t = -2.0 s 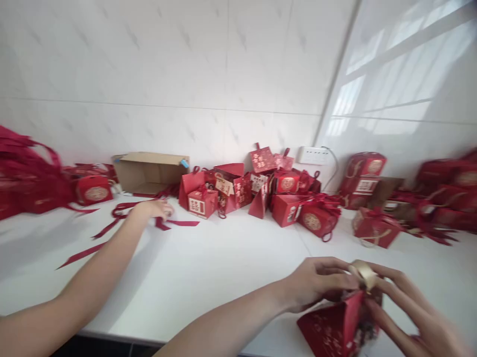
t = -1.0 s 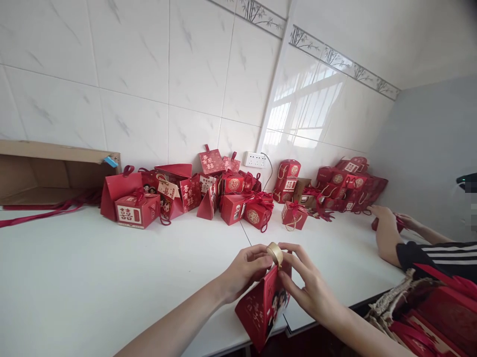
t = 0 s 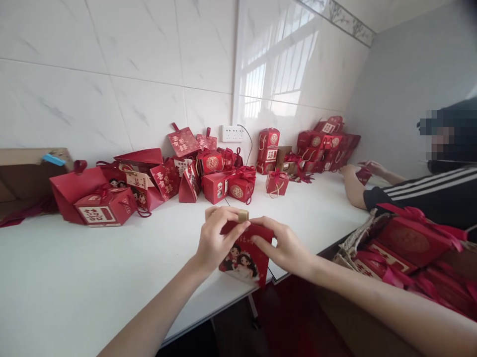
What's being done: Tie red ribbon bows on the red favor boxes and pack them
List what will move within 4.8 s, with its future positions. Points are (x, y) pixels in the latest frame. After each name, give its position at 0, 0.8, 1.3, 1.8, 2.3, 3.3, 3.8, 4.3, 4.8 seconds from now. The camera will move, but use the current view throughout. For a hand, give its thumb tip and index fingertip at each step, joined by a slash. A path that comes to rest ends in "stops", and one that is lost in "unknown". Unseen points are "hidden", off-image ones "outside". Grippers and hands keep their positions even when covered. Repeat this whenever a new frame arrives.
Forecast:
red favor box with bride and groom picture: (244, 253) (249, 255) (253, 257) (253, 258) (254, 259) (253, 227) (259, 230) (261, 242) (262, 242)
left hand: (246, 221)/(241, 224) (246, 223)/(235, 221) (245, 229)/(259, 219) (247, 231)/(261, 218) (248, 230)/(260, 219) (232, 216)/(235, 219) (238, 232)/(240, 209) (246, 239)/(250, 222) (246, 240)/(250, 224)
right hand: (255, 236)/(246, 225) (256, 231)/(252, 235) (258, 226)/(256, 236) (260, 233)/(253, 232) (260, 231)/(253, 233) (266, 219)/(261, 218) (275, 206)/(281, 193) (272, 215)/(269, 205) (272, 216)/(267, 203)

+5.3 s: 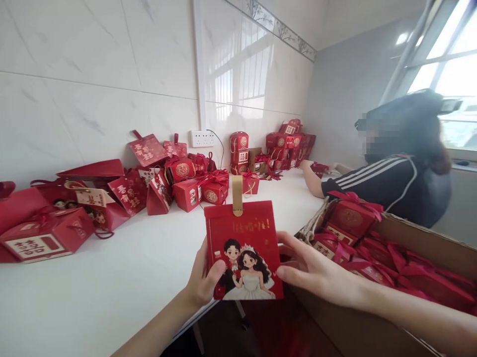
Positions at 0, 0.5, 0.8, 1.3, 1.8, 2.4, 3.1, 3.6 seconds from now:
red favor box with bride and groom picture: (243, 252) (322, 258) (386, 236) outside outside outside (425, 336) (383, 323)
left hand: (221, 257)/(226, 227) (299, 258)/(293, 221) (366, 218)/(352, 219) (449, 246)/(415, 232) outside outside outside outside
right hand: (277, 267)/(263, 235) (399, 304)/(340, 241) (466, 249)/(388, 248) outside outside outside (443, 309)/(440, 320) (354, 277)/(381, 309)

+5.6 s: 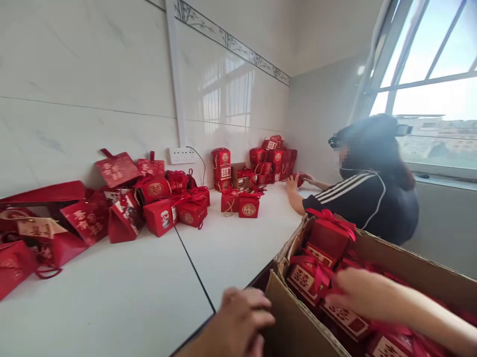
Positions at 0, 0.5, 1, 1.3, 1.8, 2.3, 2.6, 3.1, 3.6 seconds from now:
red ribbon-bow box with gold medallion: (249, 204) (247, 208) (230, 231) (172, 275) (192, 283) (185, 267) (186, 272) (185, 268) (184, 258)
left hand: (265, 334)/(275, 323) (178, 278)/(188, 268) (171, 268)/(174, 254) (134, 257)/(143, 253) (170, 272)/(179, 252) (150, 265)/(170, 247) (167, 264)/(171, 250) (167, 268)/(166, 250) (168, 286)/(166, 289)
right hand: (330, 297)/(337, 301) (237, 202)/(257, 193) (229, 234)/(231, 204) (194, 256)/(192, 231) (204, 269)/(199, 236) (193, 287)/(184, 237) (194, 246)/(198, 249) (186, 278)/(194, 250) (188, 279)/(187, 231)

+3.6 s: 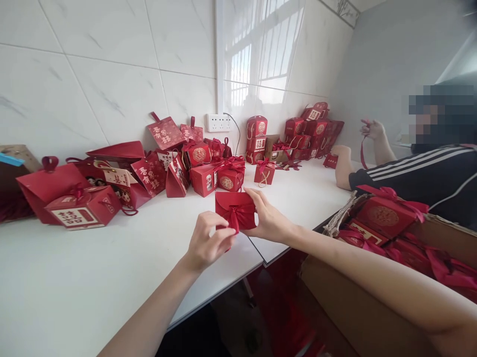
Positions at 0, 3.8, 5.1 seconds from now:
red ribbon-bow box with cord handles: (230, 177) (228, 179) (238, 225)
left hand: (231, 229)/(233, 230) (225, 240)/(228, 244) (229, 225)/(229, 234)
right hand: (242, 228)/(242, 187) (227, 183)/(238, 164) (249, 215)/(248, 208)

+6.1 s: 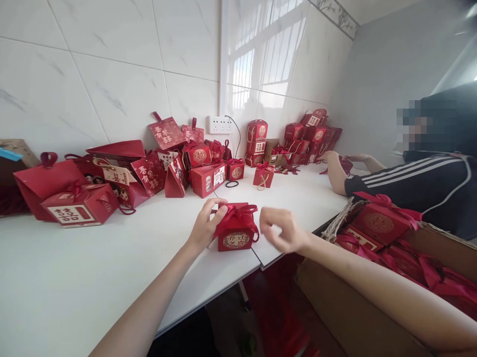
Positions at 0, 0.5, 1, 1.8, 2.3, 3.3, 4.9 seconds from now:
red ribbon-bow box with cord handles: (236, 228) (237, 229) (239, 230) (242, 231) (240, 236) (243, 238) (246, 236)
left hand: (226, 207)/(229, 205) (219, 207)/(218, 219) (223, 215)/(219, 217) (243, 213)/(244, 215) (244, 221)/(243, 224) (245, 222)/(243, 225) unknown
right hand: (259, 226)/(264, 236) (247, 215)/(255, 218) (254, 206)/(253, 203) (244, 238)/(241, 242) (242, 249)/(242, 252) (265, 242)/(283, 247) (254, 220)/(262, 220)

